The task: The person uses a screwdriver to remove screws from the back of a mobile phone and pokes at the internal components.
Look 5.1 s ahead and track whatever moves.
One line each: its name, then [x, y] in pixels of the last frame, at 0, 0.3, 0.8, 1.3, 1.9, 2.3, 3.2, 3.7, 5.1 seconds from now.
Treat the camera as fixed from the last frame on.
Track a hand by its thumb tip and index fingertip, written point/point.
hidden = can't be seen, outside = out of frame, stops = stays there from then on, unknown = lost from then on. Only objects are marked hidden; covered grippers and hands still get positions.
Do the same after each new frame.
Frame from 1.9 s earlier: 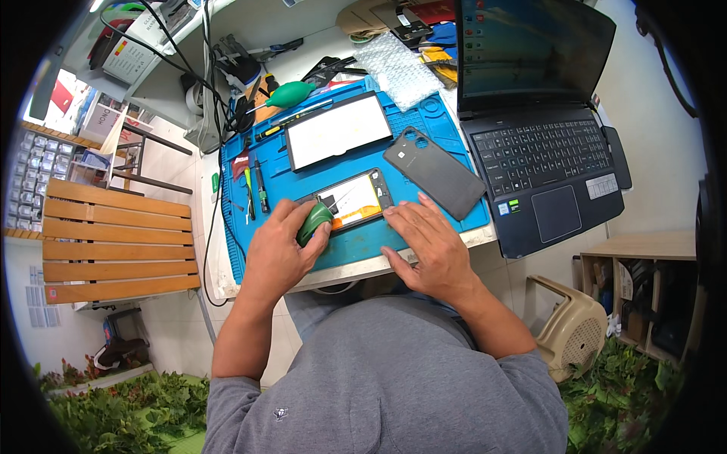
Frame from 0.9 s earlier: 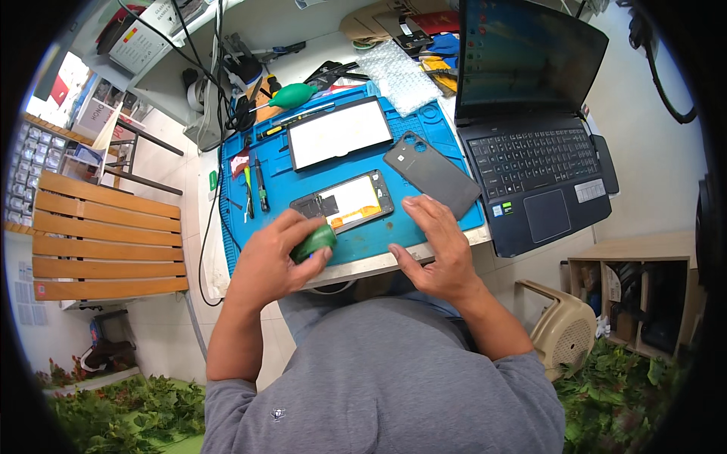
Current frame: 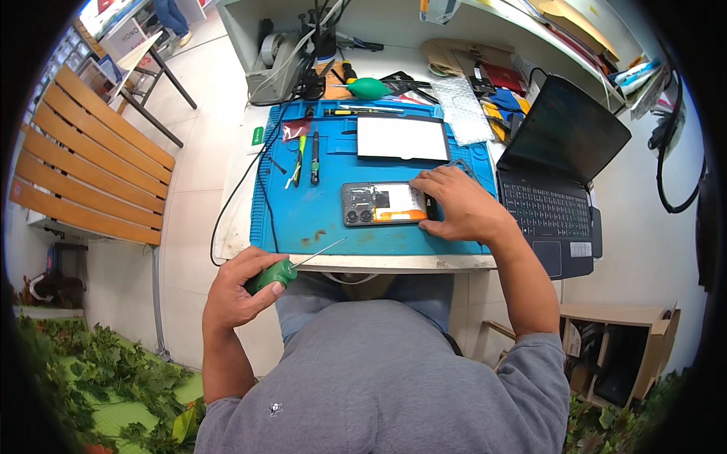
green-handled screwdriver: [276, 274] [295, 276] [350, 284] [354, 277] [354, 277] [352, 275] [352, 274] [346, 271] [352, 274]
opened phone with exposed battery: [390, 203] [376, 211] [366, 213] stops
left hand: [281, 287]/[284, 258] [294, 281]/[302, 266] [358, 280]/[355, 283] [367, 278]/[355, 280] [365, 276]/[350, 275] [363, 275]/[348, 273] [362, 273]/[349, 271] [357, 268]/[344, 267] [362, 274]/[350, 272]
right hand: [425, 226]/[415, 184] [402, 243]/[410, 194] [386, 276]/[399, 240] [388, 273]/[403, 238] [387, 273]/[400, 240] [402, 253]/[412, 229] [408, 231]/[413, 229] [407, 232]/[412, 228] unknown

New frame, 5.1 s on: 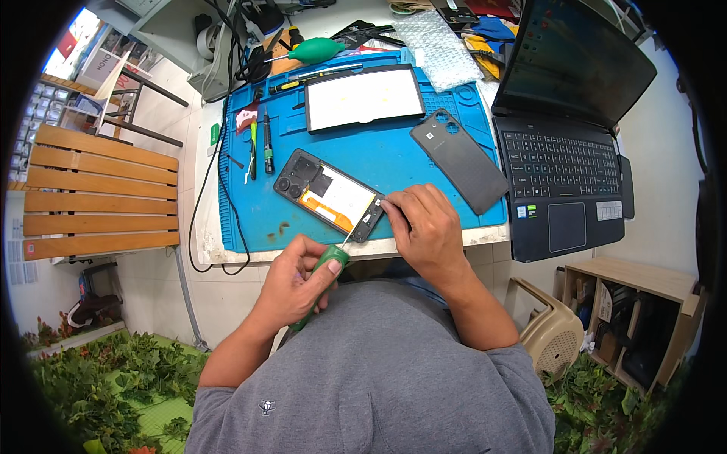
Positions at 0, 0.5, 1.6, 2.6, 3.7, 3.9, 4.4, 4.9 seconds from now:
left hand: [338, 262]/[328, 258] [340, 260]/[329, 257] [330, 257]/[321, 254] [328, 255]/[321, 252] [322, 255]/[316, 253] stops

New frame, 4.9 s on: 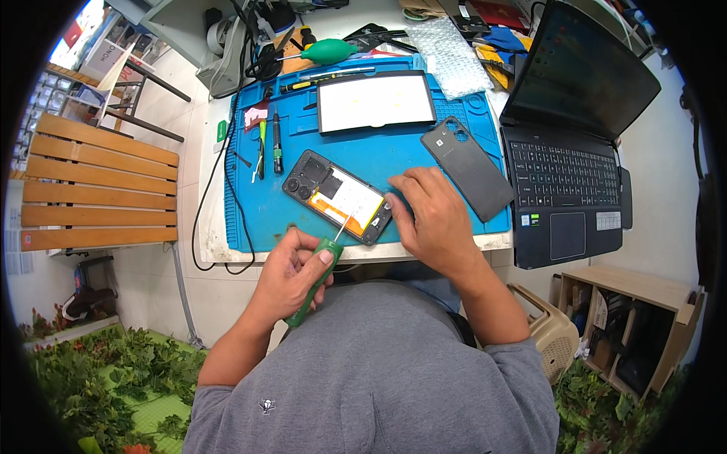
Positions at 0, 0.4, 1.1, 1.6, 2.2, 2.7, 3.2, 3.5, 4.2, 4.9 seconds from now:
green-handled screwdriver: [324, 257] [319, 294] [292, 266] [316, 253] [313, 250] [309, 247] stops
left hand: [329, 252]/[322, 252] [325, 302]/[320, 286] [302, 274]/[293, 262] [326, 252]/[315, 247] [322, 249]/[311, 245] [318, 245]/[308, 242] stops
right hand: [394, 200]/[393, 181] [404, 261]/[407, 257] [423, 237]/[427, 233] [369, 252]/[389, 193] stops

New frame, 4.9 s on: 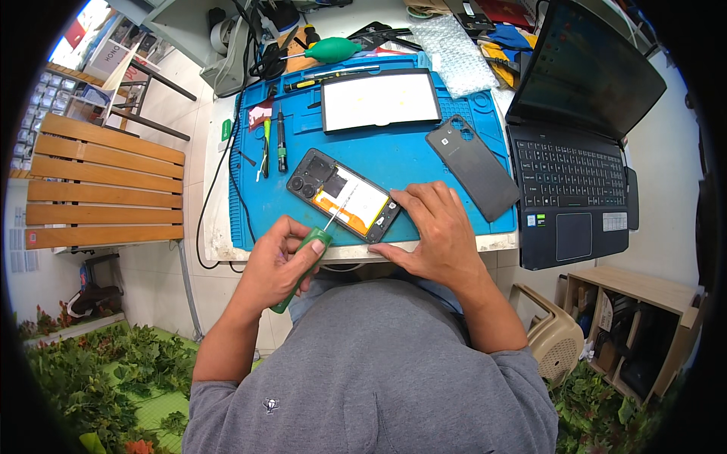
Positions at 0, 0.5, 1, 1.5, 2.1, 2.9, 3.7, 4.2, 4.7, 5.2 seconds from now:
green-handled screwdriver: [312, 246] [313, 246] [313, 246] [313, 248] [312, 245] [311, 246] [316, 248] [312, 246] [312, 244] [327, 295]
left hand: [321, 242]/[312, 240] [321, 242]/[312, 240] [321, 241]/[312, 240] [322, 243]/[312, 242] [318, 240]/[311, 240] [319, 240]/[311, 240] [324, 246]/[315, 243] [321, 242]/[311, 242] [318, 240]/[309, 240] [335, 313]/[328, 284]
right hand: [374, 252]/[396, 194] [374, 252]/[396, 195] [374, 252]/[396, 194] [374, 250]/[397, 194] [374, 251]/[396, 194] [373, 251]/[396, 193] [374, 250]/[397, 193] [374, 250]/[396, 193] [375, 250]/[397, 192] [397, 258]/[408, 269]

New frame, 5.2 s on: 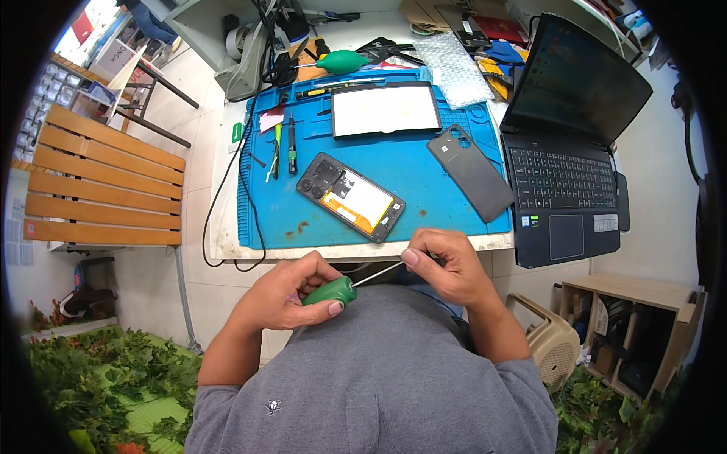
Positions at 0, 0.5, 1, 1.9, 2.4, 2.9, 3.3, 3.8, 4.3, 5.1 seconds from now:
green-handled screwdriver: [333, 293] [299, 264] [313, 237] stops
left hand: [340, 310]/[333, 282] [307, 267]/[301, 257] [323, 234]/[311, 232] [321, 235]/[309, 233] [322, 237]/[310, 236] [320, 234]/[308, 235] stops
right hand: [402, 255]/[411, 267] [460, 212]/[472, 235] [398, 230]/[413, 199] [373, 248]/[399, 196] [374, 248]/[400, 196] unknown

